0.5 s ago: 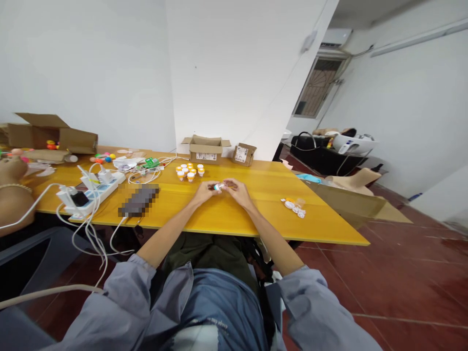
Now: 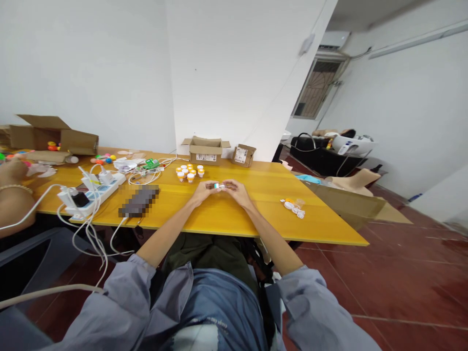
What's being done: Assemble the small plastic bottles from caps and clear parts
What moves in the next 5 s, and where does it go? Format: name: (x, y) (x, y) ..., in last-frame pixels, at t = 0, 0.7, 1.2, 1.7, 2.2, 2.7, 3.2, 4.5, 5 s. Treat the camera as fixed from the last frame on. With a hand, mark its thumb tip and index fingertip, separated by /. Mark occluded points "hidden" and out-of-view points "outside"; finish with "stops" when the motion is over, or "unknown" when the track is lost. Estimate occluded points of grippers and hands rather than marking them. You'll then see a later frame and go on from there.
left hand: (223, 192)/(221, 184) (223, 189)/(222, 187) (223, 190)/(222, 185) (222, 185)/(220, 190) (222, 186)/(220, 190) (221, 182)/(218, 190) stops

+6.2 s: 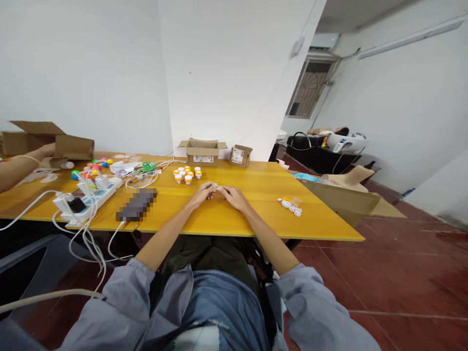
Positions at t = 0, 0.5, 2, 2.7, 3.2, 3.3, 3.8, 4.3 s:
right hand: (216, 190)/(221, 198) (215, 192)/(218, 192) (215, 193)/(216, 191) (215, 191)/(216, 191) stops

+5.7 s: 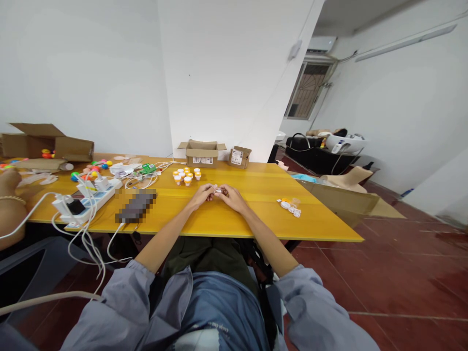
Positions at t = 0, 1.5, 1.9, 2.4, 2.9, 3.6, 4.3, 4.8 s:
left hand: (219, 186)/(214, 193) (219, 185)/(215, 193) (220, 185)/(214, 194) (220, 186)/(217, 192) (220, 190)/(220, 185) (219, 194)/(218, 186) (218, 196)/(217, 185) (215, 190)/(214, 184)
right hand: (214, 194)/(216, 192) (213, 194)/(218, 196) (214, 192)/(218, 196) (214, 193)/(217, 195) (215, 192)/(217, 194) (215, 195)/(217, 194) (218, 195)/(214, 183) (222, 193)/(220, 187)

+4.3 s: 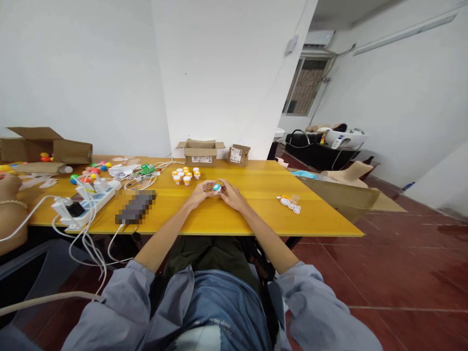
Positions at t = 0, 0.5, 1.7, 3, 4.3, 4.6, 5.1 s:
small white bottle with teal cap: (217, 188) (225, 187) (210, 173) stops
left hand: (218, 194)/(216, 184) (215, 189)/(213, 183) (209, 186)/(207, 184) (211, 189)/(210, 188) (212, 188)/(213, 188) (219, 196)/(218, 192) (221, 205)/(219, 197)
right hand: (218, 193)/(213, 182) (221, 192)/(219, 186) (208, 188)/(205, 181) (271, 193)/(277, 192) (214, 187)/(215, 191) (222, 180)/(221, 187) (225, 183)/(228, 189)

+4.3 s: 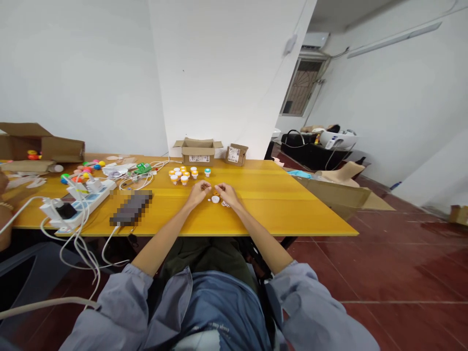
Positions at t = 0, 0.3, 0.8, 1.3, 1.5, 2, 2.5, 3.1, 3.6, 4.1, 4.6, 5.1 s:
white round bottle body: (215, 199) (216, 199) (215, 199) (215, 198) (215, 198) (210, 189) (206, 190) stops
orange cap: (216, 193) (216, 193) (216, 193) (216, 193) (216, 193) (216, 193) (216, 193) (216, 193) (215, 193) (216, 191) (215, 192) (222, 184)
left hand: (210, 188)/(211, 188) (217, 196)/(215, 192) (218, 205)/(216, 197) (216, 203)/(216, 197) (215, 203)/(217, 196) (210, 193)/(210, 188) (208, 194)/(207, 190) (217, 195)/(217, 192) (215, 196)/(218, 191) (212, 192)/(216, 189) (211, 193)/(215, 192) (215, 195)/(220, 192)
right hand: (212, 187)/(213, 191) (220, 180)/(219, 186) (223, 183)/(226, 189) (219, 188)/(218, 188) (218, 189)/(217, 190) (218, 188)/(217, 192) (218, 188)/(217, 191) (219, 189)/(217, 191) (215, 192)/(214, 194) (214, 194)/(214, 194) (213, 195)/(213, 195) (221, 183)/(220, 185)

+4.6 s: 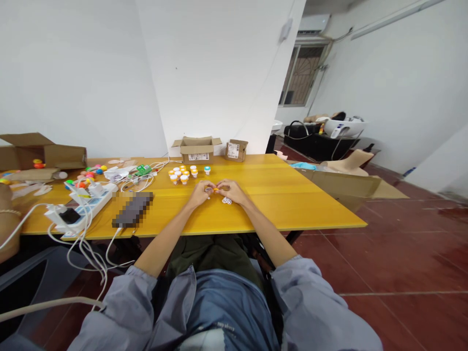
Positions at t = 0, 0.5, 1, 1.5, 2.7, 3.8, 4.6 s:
orange cap: (216, 190) (223, 182) (223, 184) (228, 181) (228, 179) (217, 194) (218, 197)
left hand: (212, 190)/(216, 189) (216, 193)/(220, 190) (224, 201)/(228, 201) (215, 198)/(223, 199) (222, 205)/(233, 200) (204, 187)/(210, 186) (205, 188)/(211, 187)
right hand: (213, 192)/(214, 192) (221, 180)/(221, 183) (221, 181)/(222, 186) (227, 178)/(227, 183) (229, 175)/(229, 183) (211, 189)/(213, 193) (213, 192)/(213, 196)

